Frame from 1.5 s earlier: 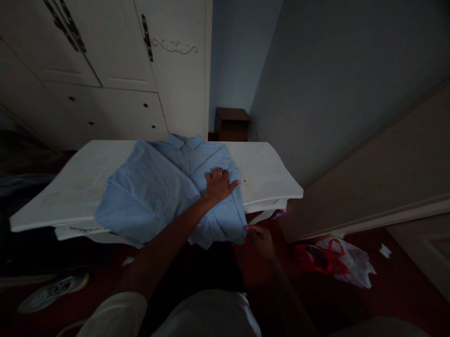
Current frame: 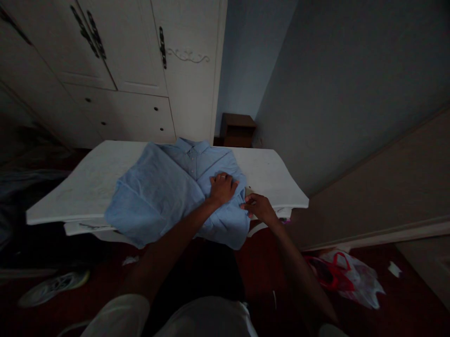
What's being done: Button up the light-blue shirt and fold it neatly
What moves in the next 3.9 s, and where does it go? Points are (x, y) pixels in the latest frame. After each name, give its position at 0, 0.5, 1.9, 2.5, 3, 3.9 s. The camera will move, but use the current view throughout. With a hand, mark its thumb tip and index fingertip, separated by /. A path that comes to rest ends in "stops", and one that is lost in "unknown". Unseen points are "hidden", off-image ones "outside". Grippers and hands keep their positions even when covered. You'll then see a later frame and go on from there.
right hand: (240, 206)/(245, 204) (250, 202)/(251, 204) (241, 218)/(245, 219) (248, 226)/(254, 234) (245, 231)/(249, 233) (243, 244)/(242, 246)

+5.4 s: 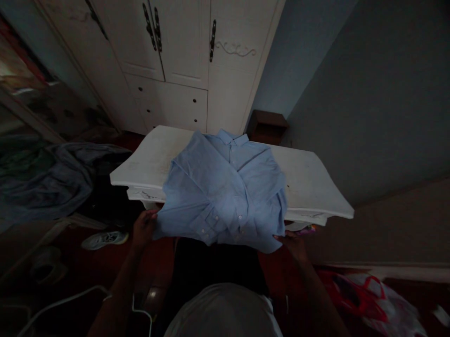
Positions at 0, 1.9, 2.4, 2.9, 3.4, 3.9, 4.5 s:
light-blue button-up shirt: (224, 193) (229, 180) (226, 185) (224, 189) (225, 185) (225, 183) (228, 181)
left hand: (158, 214)/(156, 214) (172, 176)/(172, 176) (197, 140)/(190, 141) unknown
right hand: (275, 235)/(281, 241) (294, 175)/(288, 178) (265, 151)/(267, 150) (265, 144)/(267, 143) (254, 145)/(256, 138) (247, 154)/(249, 147) (249, 180)/(249, 170)

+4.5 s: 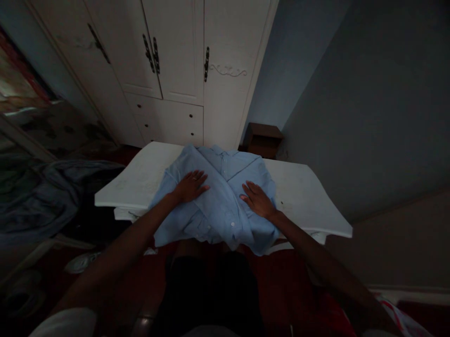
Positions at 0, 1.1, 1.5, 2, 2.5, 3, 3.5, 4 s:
light-blue button-up shirt: (219, 198) (218, 198) (217, 205) (214, 214) (215, 221) (215, 225) (219, 219) (217, 222)
left hand: (207, 188)/(207, 176) (168, 239)/(164, 232) (154, 253)/(153, 253) (144, 275)/(142, 274) unknown
right hand: (241, 197)/(241, 185) (264, 251)/(265, 241) (263, 257)/(264, 259) (276, 281)/(276, 280) (284, 296)/(283, 284) (283, 304)/(278, 291) (279, 302)/(269, 287) (276, 281)/(273, 276)

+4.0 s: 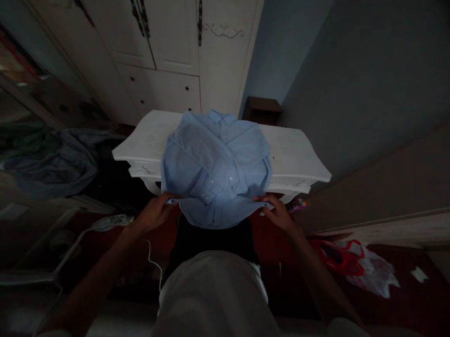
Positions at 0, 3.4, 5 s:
light-blue button-up shirt: (217, 167) (213, 167) (214, 146)
right hand: (263, 207)/(261, 204) (264, 187)/(255, 191) (250, 123)/(251, 125)

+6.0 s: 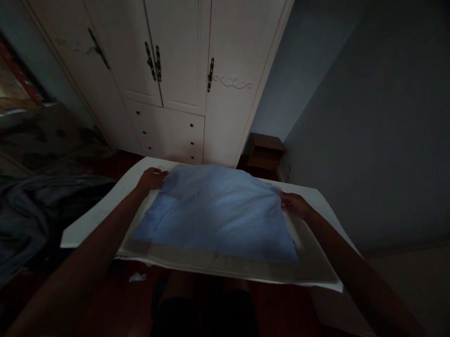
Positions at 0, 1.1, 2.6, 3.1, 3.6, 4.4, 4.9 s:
right hand: (277, 193)/(279, 196) (293, 255)/(302, 264) (300, 270)/(301, 261) (252, 201)/(251, 191) (226, 182)/(233, 175) (230, 182)/(237, 174) (240, 180)/(244, 173)

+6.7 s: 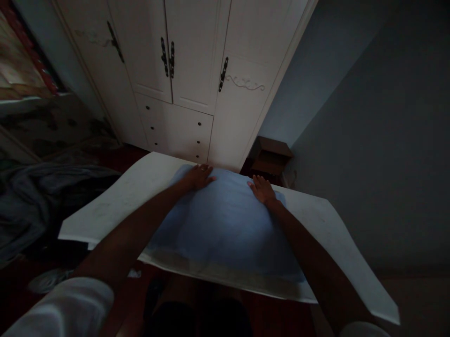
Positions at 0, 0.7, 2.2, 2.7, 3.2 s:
light-blue button-up shirt: (226, 223) (226, 223) (205, 230) (213, 225) (221, 223)
left hand: (215, 179)/(212, 168) (151, 234)/(124, 221) (160, 235)/(160, 222) (183, 247)/(195, 231) (183, 235)/(187, 216)
right hand: (250, 184)/(254, 177) (217, 195)/(223, 181) (167, 182)/(183, 173) (175, 187)/(182, 173) (200, 176)/(204, 175)

